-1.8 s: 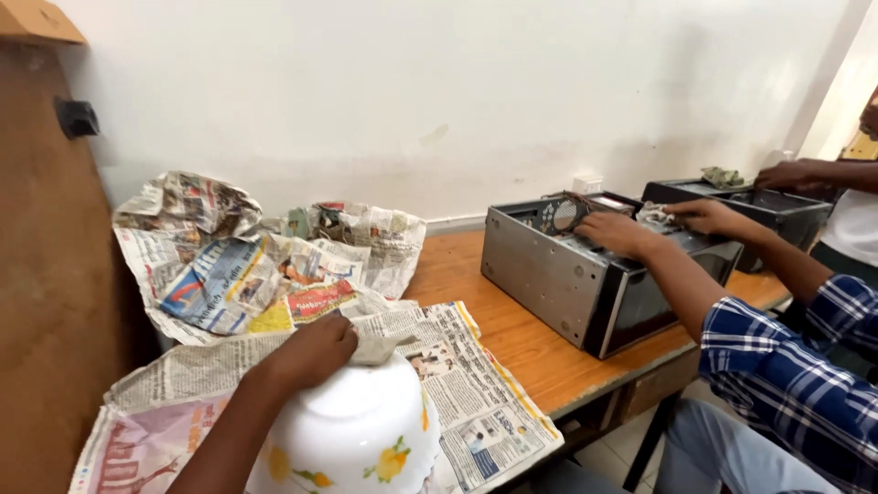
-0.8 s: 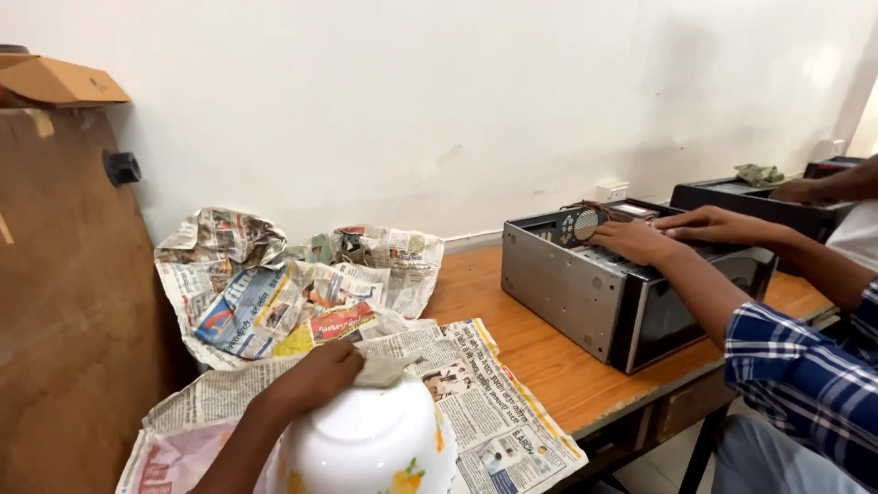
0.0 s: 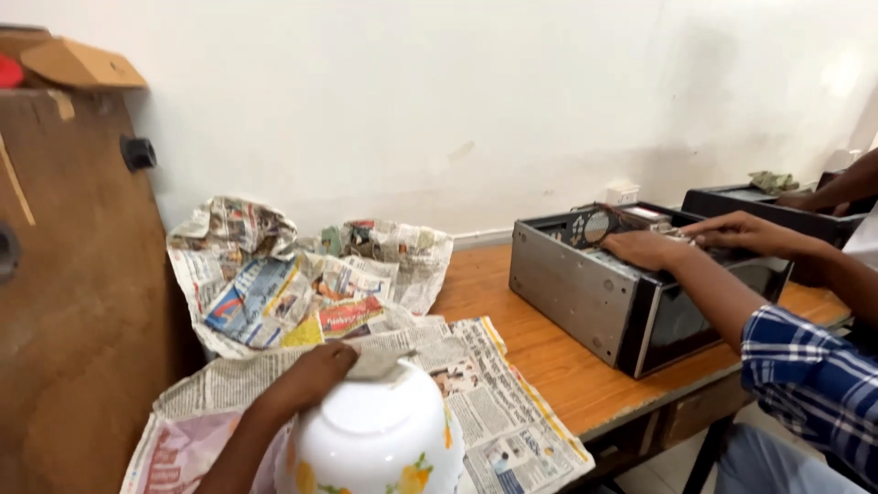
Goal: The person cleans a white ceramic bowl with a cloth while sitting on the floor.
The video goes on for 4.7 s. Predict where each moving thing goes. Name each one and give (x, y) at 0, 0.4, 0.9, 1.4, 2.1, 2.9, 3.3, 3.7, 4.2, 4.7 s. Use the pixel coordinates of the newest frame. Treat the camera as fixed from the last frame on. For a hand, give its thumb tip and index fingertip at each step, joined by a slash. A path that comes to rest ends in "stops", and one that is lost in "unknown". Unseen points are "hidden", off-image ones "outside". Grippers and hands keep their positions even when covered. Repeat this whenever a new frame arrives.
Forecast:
grey-green cleaning cloth: (375, 362) (396, 389) (405, 363) (430, 396) (467, 452) (430, 373) (420, 370) (407, 366) (400, 356) (416, 380)
left hand: (352, 353)/(353, 359) (379, 366)/(383, 354) (388, 347)/(381, 336) (413, 370)/(414, 350) (456, 440)/(454, 399) (411, 367)/(413, 346) (397, 365)/(406, 345) (390, 360)/(389, 350) (383, 352)/(388, 348) (395, 378)/(393, 365)

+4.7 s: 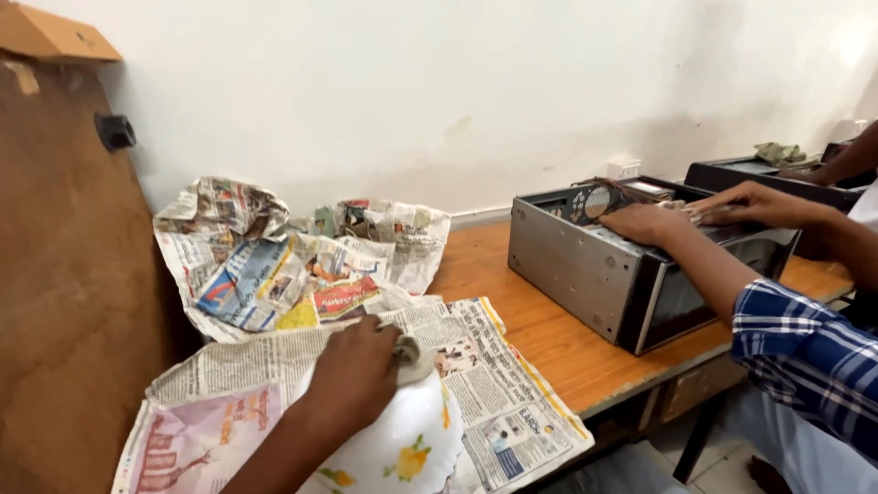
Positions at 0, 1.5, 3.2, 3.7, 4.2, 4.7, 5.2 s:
grey-green cleaning cloth: (413, 360) (332, 337) (353, 479) (376, 391) (333, 373) (347, 380) (306, 366)
white bowl with yellow flowers: (384, 436) (384, 436) hidden (346, 458) (330, 465) (339, 451) (334, 459)
left hand: (391, 358)/(389, 345) (336, 341)/(338, 344) unknown
right hand: (604, 218)/(603, 221) (617, 248)/(615, 228) (384, 462)/(364, 434) (380, 360)/(378, 343) (322, 388)/(355, 347) (363, 382)/(336, 364) (323, 352)/(327, 343)

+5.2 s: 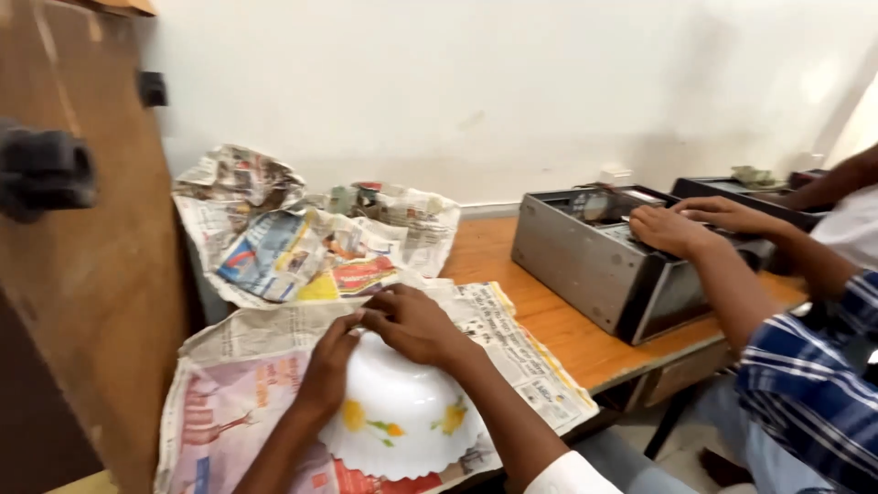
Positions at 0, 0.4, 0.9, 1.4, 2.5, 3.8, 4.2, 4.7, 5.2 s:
grey-green cleaning cloth: (361, 327) (436, 305) (458, 318) (469, 330) (418, 461) (429, 425) (420, 429) (415, 452) (424, 456)
white bowl with yellow flowers: (401, 405) (403, 395) (405, 399) (405, 395) (409, 387) stops
right hand: (379, 315)/(378, 308) (422, 305)/(416, 309) (446, 308)/(436, 304) (458, 320)/(448, 322) (408, 442)/(411, 422) (407, 436)/(412, 410) (404, 436)/(406, 416) (396, 450)/(399, 429) (412, 455)/(415, 435)

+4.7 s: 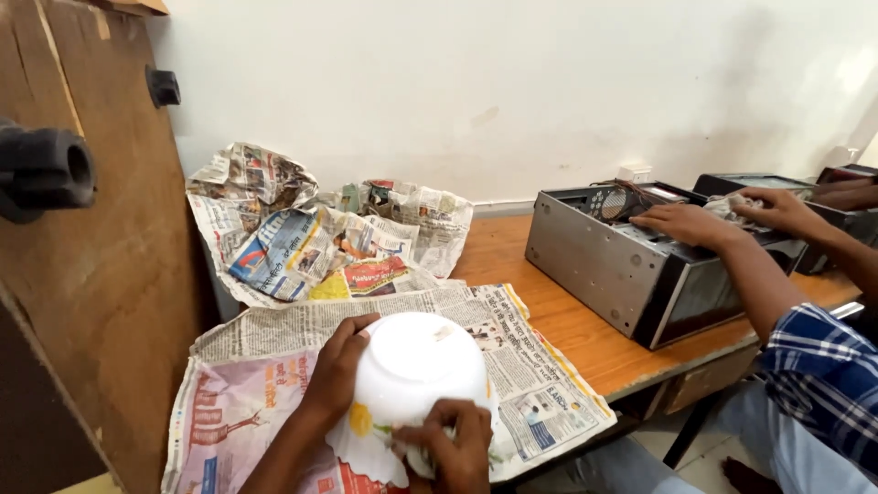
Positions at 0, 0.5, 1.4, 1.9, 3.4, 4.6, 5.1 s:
grey-green cleaning cloth: (420, 453) (429, 457) (458, 481) (462, 472) (410, 295) (346, 323) (433, 316)
left hand: (363, 331)/(379, 318) (365, 332)/(382, 320) (360, 332)/(377, 319) (360, 333)/(377, 321) (352, 336)/(368, 322) (360, 340)/(327, 309) (363, 343)/(366, 333)
right hand: (401, 450)/(403, 429) (417, 456)/(420, 436) (447, 472)/(451, 457) (447, 470)/(456, 448) (395, 308)/(411, 291) (349, 327)/(343, 319) (429, 321)/(430, 306)

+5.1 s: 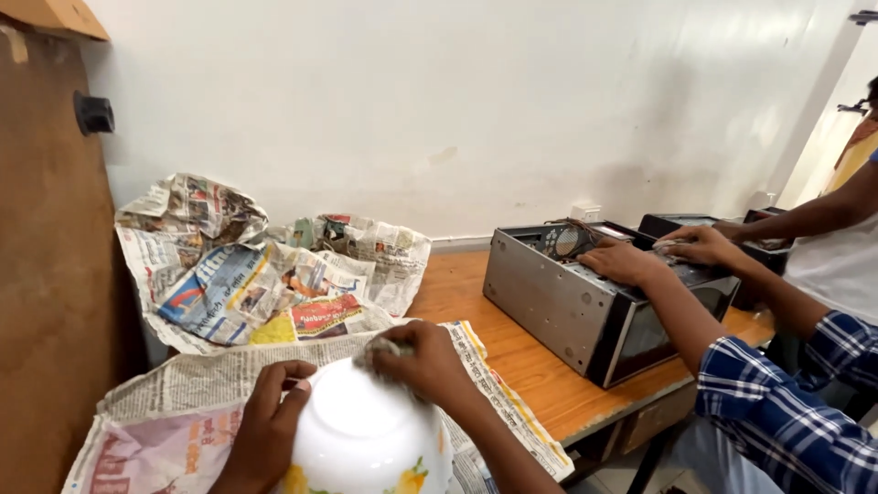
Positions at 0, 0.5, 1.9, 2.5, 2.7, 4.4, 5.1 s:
grey-green cleaning cloth: (380, 357) (451, 419) (428, 397) (434, 403) (419, 442) hidden (412, 417)
right hand: (375, 363)/(378, 347) (438, 403)/(440, 388) (416, 397)/(421, 376) (417, 399)/(426, 377) (414, 437)/(422, 403) unknown

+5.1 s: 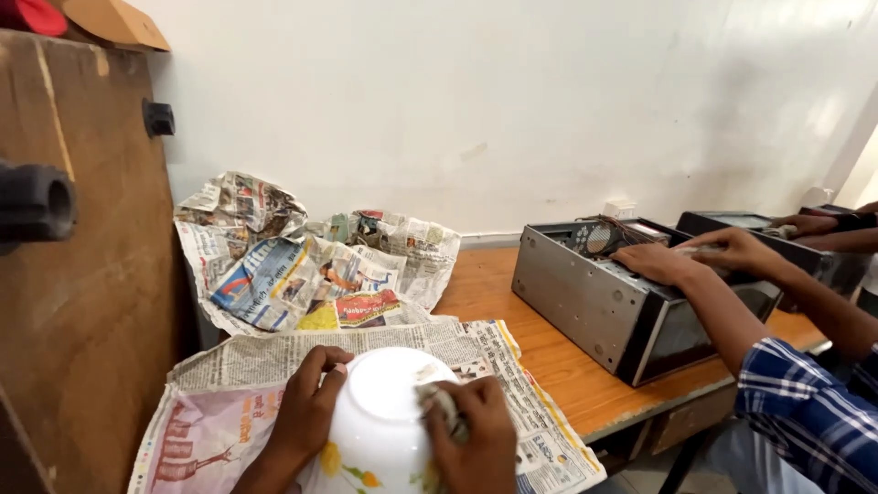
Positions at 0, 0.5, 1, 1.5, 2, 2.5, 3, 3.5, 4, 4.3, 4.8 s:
grey-green cleaning cloth: (439, 408) (455, 416) (464, 407) (468, 395) (481, 384) (472, 382) (478, 386) (467, 411) (464, 402) (453, 454) (463, 435)
left hand: (339, 369)/(346, 363) (338, 371)/(346, 365) (338, 372)/(344, 365) (340, 368)/(347, 361) (341, 403)/(314, 378) (333, 396)/(321, 384) (332, 406)/(315, 385) (336, 412)/(316, 383) (330, 405)/(321, 377) (328, 401)/(319, 380) (326, 396)/(321, 368)
right hand: (430, 409)/(438, 387) (440, 414)/(449, 390) (451, 394)/(459, 376) (466, 393)/(468, 376) (479, 378)/(480, 368) (464, 370)/(464, 361) (469, 381)/(468, 373) (463, 403)/(466, 384) (462, 400)/(469, 378) (461, 451)/(466, 436) (471, 409)/(476, 388)

